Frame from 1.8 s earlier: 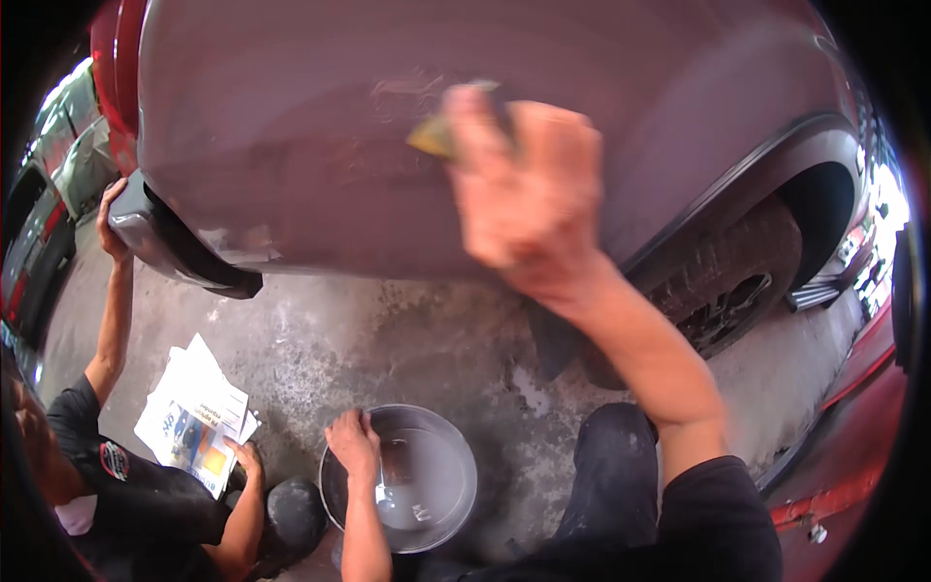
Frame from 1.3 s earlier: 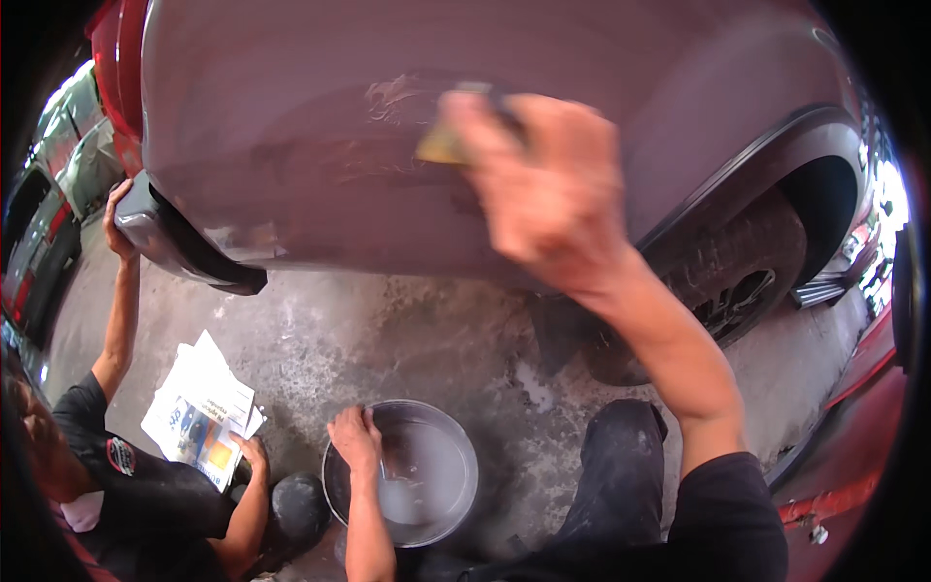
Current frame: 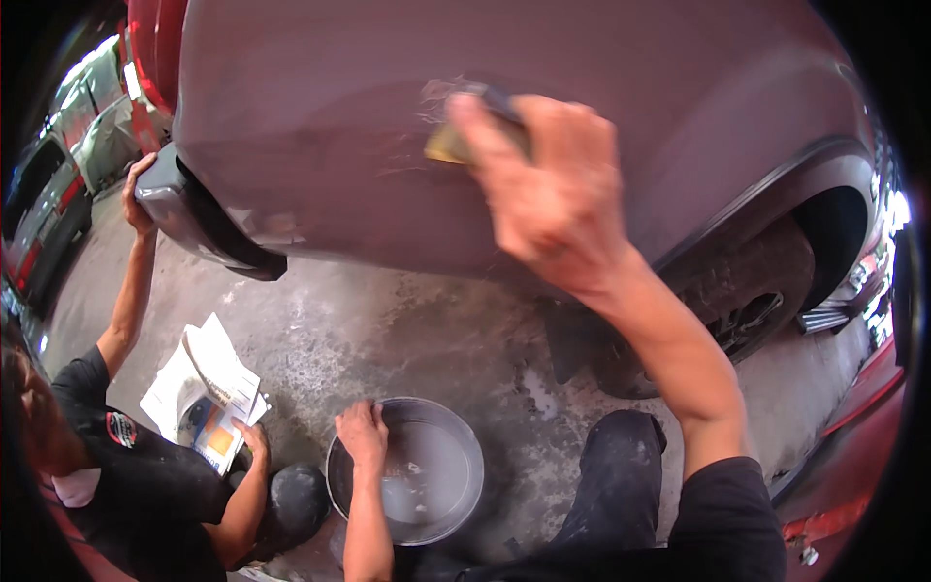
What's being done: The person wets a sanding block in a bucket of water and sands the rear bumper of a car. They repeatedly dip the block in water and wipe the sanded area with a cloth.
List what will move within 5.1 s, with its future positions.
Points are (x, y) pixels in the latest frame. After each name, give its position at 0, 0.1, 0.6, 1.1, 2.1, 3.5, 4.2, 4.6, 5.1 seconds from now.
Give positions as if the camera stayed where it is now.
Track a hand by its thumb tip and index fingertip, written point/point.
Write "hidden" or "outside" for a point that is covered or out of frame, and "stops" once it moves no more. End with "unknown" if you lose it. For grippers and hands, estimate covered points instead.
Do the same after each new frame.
sanding block wrapped in sandpaper: (480, 128) (583, 155) (502, 104) (541, 139) (509, 424) (517, 434) (517, 432) (509, 438) (500, 446)
left hand: (377, 406)/(372, 405) (377, 406)/(372, 403) (383, 405)/(379, 406) (375, 407)/(371, 408) (462, 204)/(446, 105) (473, 198)/(423, 114) (373, 238)/(413, 171) (342, 325)/(364, 266) (331, 389)/(339, 342)
right hand: (507, 159)/(484, 102) (562, 170)/(551, 112) (527, 140)/(503, 78) (528, 158)/(502, 105) (514, 448)/(498, 409) (518, 457)/(507, 415) (516, 454)/(506, 414) (510, 460)/(499, 420) (504, 465)/(491, 426)

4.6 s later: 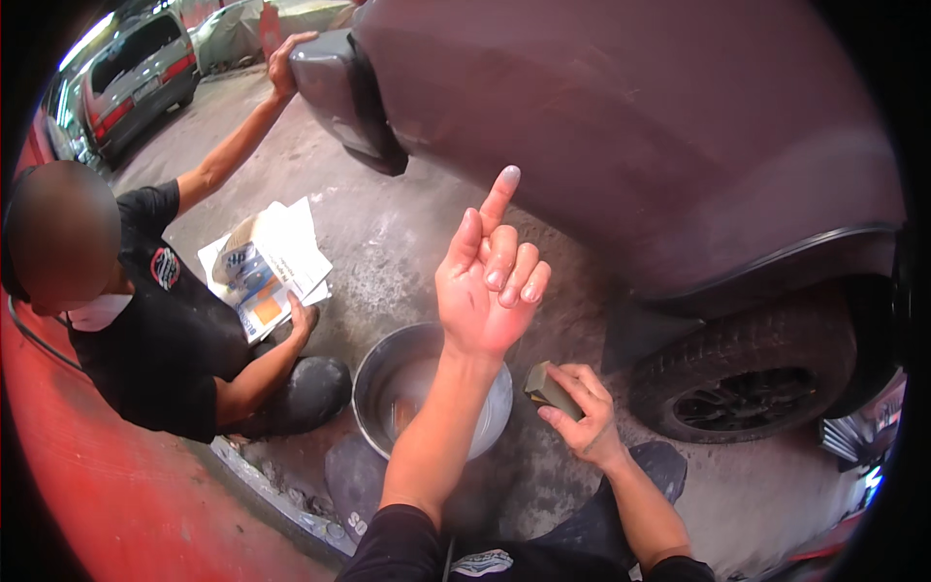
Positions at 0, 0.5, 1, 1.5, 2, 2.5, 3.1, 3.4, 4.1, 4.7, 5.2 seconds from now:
sanding block wrapped in sandpaper: (551, 390) (542, 393) (551, 387) (576, 398) (589, 410) (598, 416) (591, 415) (590, 411) (582, 407) (671, 345) (675, 172)
left hand: (464, 211)/(505, 169) (420, 272)/(448, 232) (472, 385)/(471, 385) (455, 417)/(450, 417) (589, 112)/(559, 41) (719, 273)/(732, 180) (578, 99)/(519, 31) (727, 256)/(738, 174) (568, 114)/(515, 52) (637, 320)/(673, 293) (423, 321)/(422, 299)
right hand: (544, 412)/(550, 369) (536, 414)/(541, 370) (543, 413)/(549, 367) (566, 417)/(573, 378) (579, 429)/(588, 390) (587, 439)/(599, 397) (582, 435)/(590, 396) (577, 431)/(586, 392) (572, 426)/(580, 390) (653, 361)/(687, 327) (665, 191)/(681, 151)

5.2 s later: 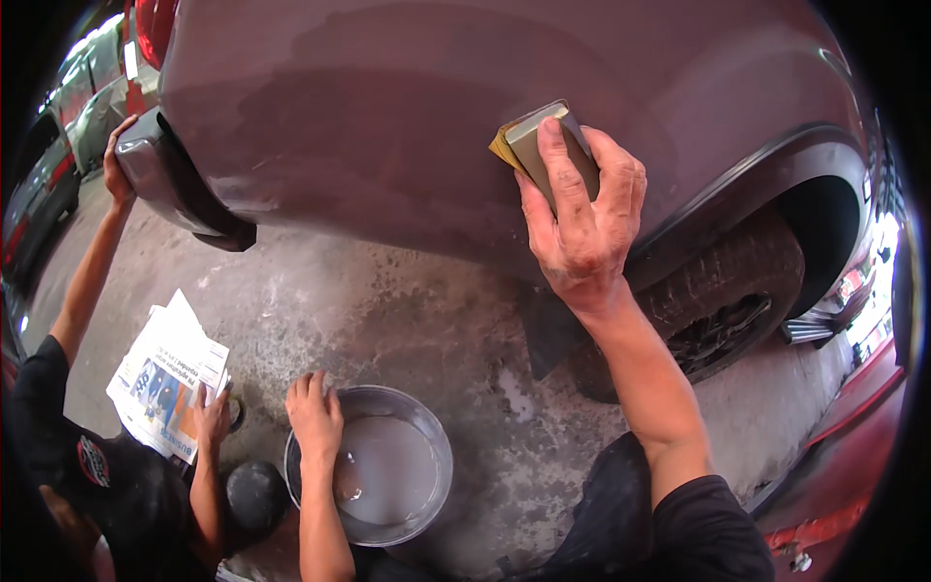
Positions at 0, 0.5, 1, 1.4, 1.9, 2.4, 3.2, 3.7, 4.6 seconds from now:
sanding block wrapped in sandpaper: (550, 151) (571, 154) (496, 123) (545, 142) (474, 113) (475, 106) (563, 159) (428, 102) (498, 128)
left hand: (334, 393)/(323, 370) (338, 406)/(327, 389) stops
right hand: (543, 177)/(551, 124) (543, 168)/(545, 109) (519, 161)/(507, 99) (518, 162)/(501, 107) (492, 148)/(483, 89) (500, 147)/(478, 92) (532, 172)/(521, 116) (442, 140)/(427, 90) (509, 170)/(497, 116)

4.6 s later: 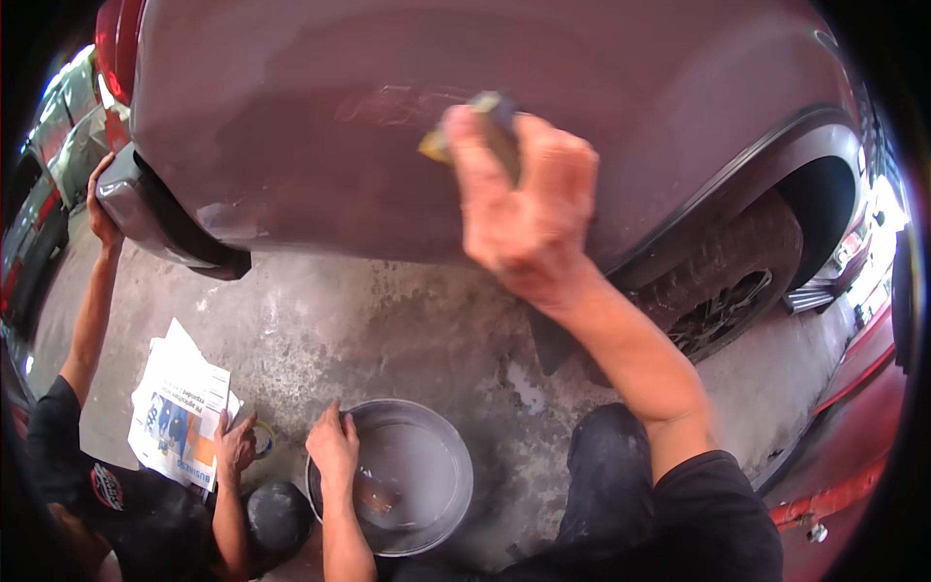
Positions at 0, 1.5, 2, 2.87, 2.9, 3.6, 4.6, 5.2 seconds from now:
sanding block wrapped in sandpaper: (477, 134) (512, 147) (384, 119) (524, 156) (500, 145) (497, 140) (509, 111) (370, 100)
right hand: (492, 176)/(474, 123) (492, 167)/(456, 117) (409, 165)/(380, 117) (456, 166)/(434, 119) (447, 162)/(419, 118) (471, 161)/(448, 117) (506, 143)/(462, 87) (421, 138)/(367, 91)

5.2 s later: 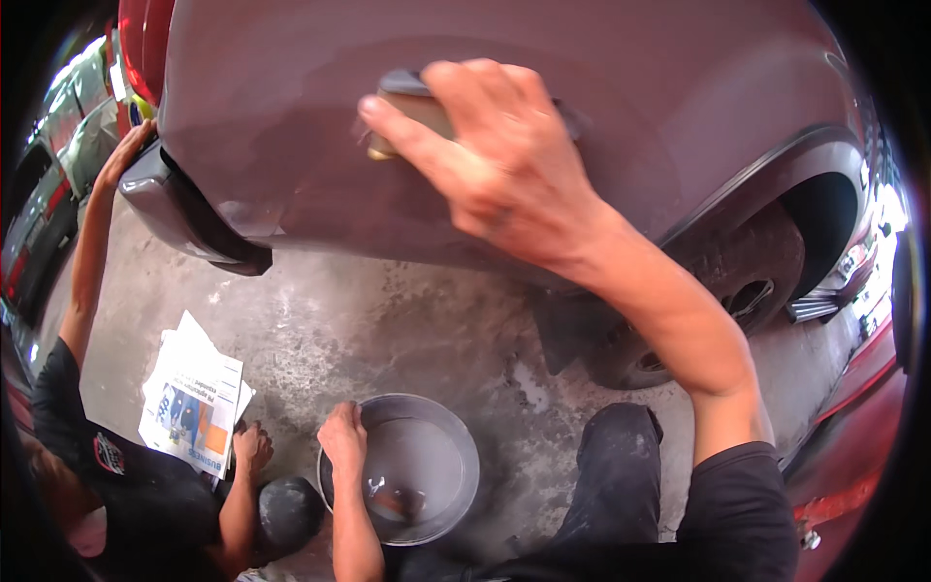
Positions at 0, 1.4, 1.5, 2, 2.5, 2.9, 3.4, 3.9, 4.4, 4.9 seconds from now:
sanding block wrapped in sandpaper: (407, 116) (402, 111) (425, 205) (427, 450) (419, 447) (415, 448) (417, 448) (414, 447) (423, 445) (431, 442)
left hand: (355, 408)/(352, 408) (356, 405)/(353, 405) (350, 404)/(346, 399) (352, 284)/(318, 236) (368, 123)/(264, 72) (519, 148)/(429, 53) (590, 280)/(604, 204) (466, 149)/(376, 57) (562, 340)/(568, 288) (424, 411)/(424, 392)
right hand: (452, 154)/(406, 109) (429, 167)/(393, 107) (435, 255)/(393, 206) (429, 469)/(412, 441) (418, 461)/(407, 431) (417, 463)/(405, 434) (417, 462)/(408, 433) (415, 460)/(406, 429) (414, 452)/(406, 442) (422, 458)/(414, 440)

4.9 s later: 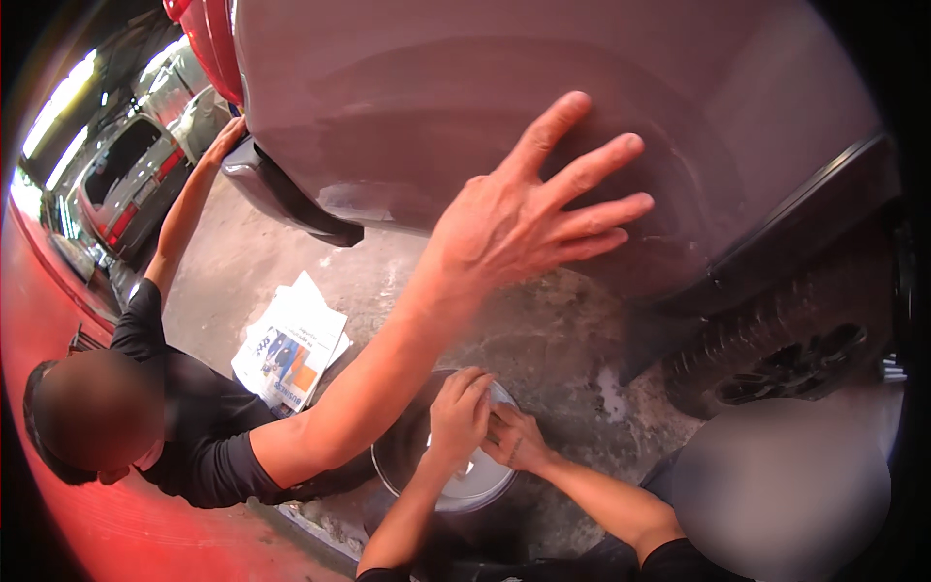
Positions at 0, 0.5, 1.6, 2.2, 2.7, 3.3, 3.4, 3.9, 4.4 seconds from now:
sanding block wrapped in sandpaper: (492, 426) (487, 427) (487, 427) (490, 428) (483, 429) (475, 429) (474, 429) (471, 430) (481, 428)
left hand: (487, 395)/(490, 377) (474, 388)/(475, 372) (461, 393)/(462, 380) (459, 395)/(459, 383) (448, 394)/(446, 383) (452, 401)/(448, 406) (444, 366)/(442, 383) (405, 80)/(411, 174) (625, 184)/(597, 265)

